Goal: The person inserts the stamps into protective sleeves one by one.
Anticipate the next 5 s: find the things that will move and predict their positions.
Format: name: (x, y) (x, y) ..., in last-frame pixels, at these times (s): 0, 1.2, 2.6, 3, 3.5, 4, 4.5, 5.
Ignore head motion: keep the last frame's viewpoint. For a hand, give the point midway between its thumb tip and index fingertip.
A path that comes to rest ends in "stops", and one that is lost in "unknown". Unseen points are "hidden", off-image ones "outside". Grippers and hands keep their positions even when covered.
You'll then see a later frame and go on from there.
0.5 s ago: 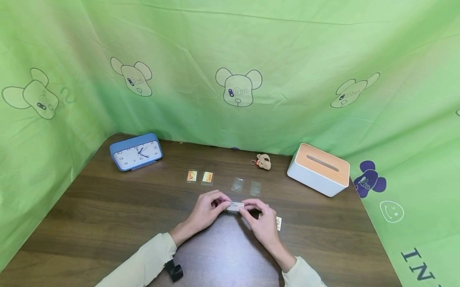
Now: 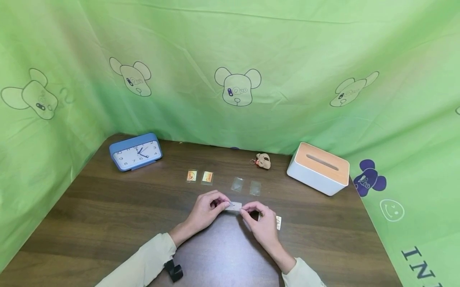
pale stamp in clear sleeve: (234, 206) (232, 208) (231, 206) (224, 198) (220, 188) (221, 182) stops
left hand: (233, 205) (233, 207) (232, 208) (224, 198) (220, 189) (220, 182) (222, 180) (223, 180)
right hand: (245, 212) (241, 214) (245, 210) (257, 211) (265, 215) (266, 220) stops

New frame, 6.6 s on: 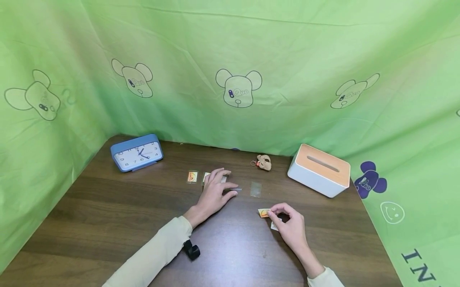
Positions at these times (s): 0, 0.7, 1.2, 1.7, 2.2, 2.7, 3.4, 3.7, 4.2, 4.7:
orange and yellow stamp: (264, 213) (268, 210) (260, 208) (254, 207) (252, 205) (253, 203) (247, 206) (248, 205) (247, 206) (245, 208)
clear plastic sleeve: (236, 189) (230, 198) (232, 195) (231, 195) (233, 201) (236, 202) (236, 203) (236, 203) (237, 203) (238, 207)
left hand: (240, 191) (235, 200) (232, 197) (229, 200) (233, 203) (236, 204) (237, 205) (237, 204) (237, 205) (239, 208)
right hand: (273, 214) (276, 211) (269, 210) (264, 210) (261, 209) (262, 208) (255, 211) (257, 210) (256, 211) (254, 212)

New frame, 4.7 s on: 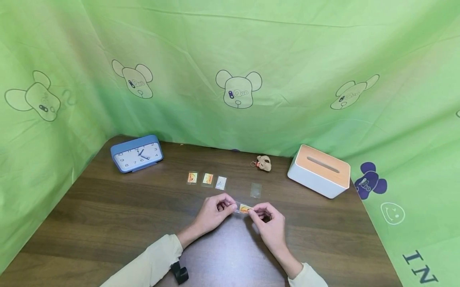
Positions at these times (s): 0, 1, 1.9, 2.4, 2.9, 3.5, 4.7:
orange and yellow stamp: (245, 209) (243, 208) (241, 210) (244, 211) (242, 213) (238, 208) (236, 189)
clear plastic sleeve: (238, 207) (240, 207) (240, 210) (243, 211) (242, 212) (239, 208) (236, 189)
left hand: (239, 208) (239, 208) (242, 212) (244, 215) (242, 212) (237, 209) (234, 191)
right hand: (254, 213) (253, 214) (250, 217) (252, 214) (252, 213) (257, 210) (280, 225)

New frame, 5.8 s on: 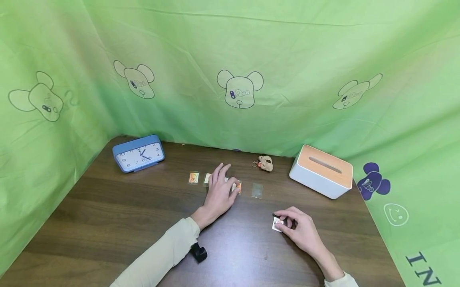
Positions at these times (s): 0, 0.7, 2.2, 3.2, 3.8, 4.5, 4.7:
white stamp with dark picture: (277, 224) (276, 225) (275, 211) (262, 211) (255, 209) (251, 208) (250, 208)
clear plastic sleeve: (257, 191) (257, 191) (243, 211) stops
left hand: (242, 189) (258, 196) (244, 212) stops
right hand: (279, 223) (277, 225) (281, 211) (268, 212) (259, 212) stops

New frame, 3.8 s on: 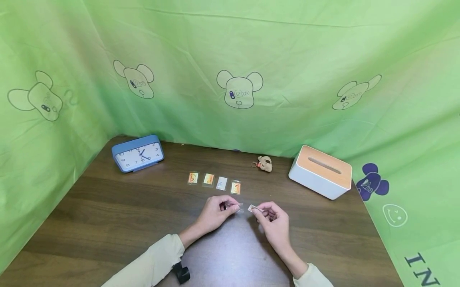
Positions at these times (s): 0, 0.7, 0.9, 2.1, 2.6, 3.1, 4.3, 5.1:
white stamp with dark picture: (254, 209) (250, 208) (250, 208) (248, 208) (247, 210) (246, 212) stops

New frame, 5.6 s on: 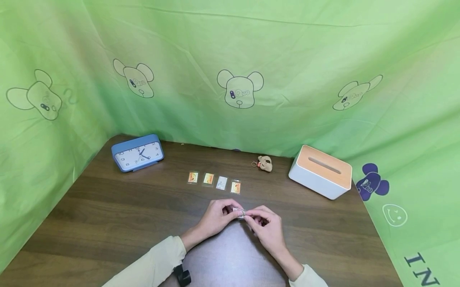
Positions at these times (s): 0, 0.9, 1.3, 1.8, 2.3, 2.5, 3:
white stamp with dark picture: (241, 214) (246, 209) (246, 210) (251, 208) (251, 202) (251, 200) (250, 189)
clear plastic sleeve: (240, 214) (245, 209) (245, 210) (250, 209) (251, 203) (251, 201) (250, 190)
left hand: (246, 214) (243, 209) (244, 213) (244, 216) (237, 216) stops
right hand: (248, 218) (254, 214) (255, 213) (257, 206) (255, 198) (254, 195) (252, 187)

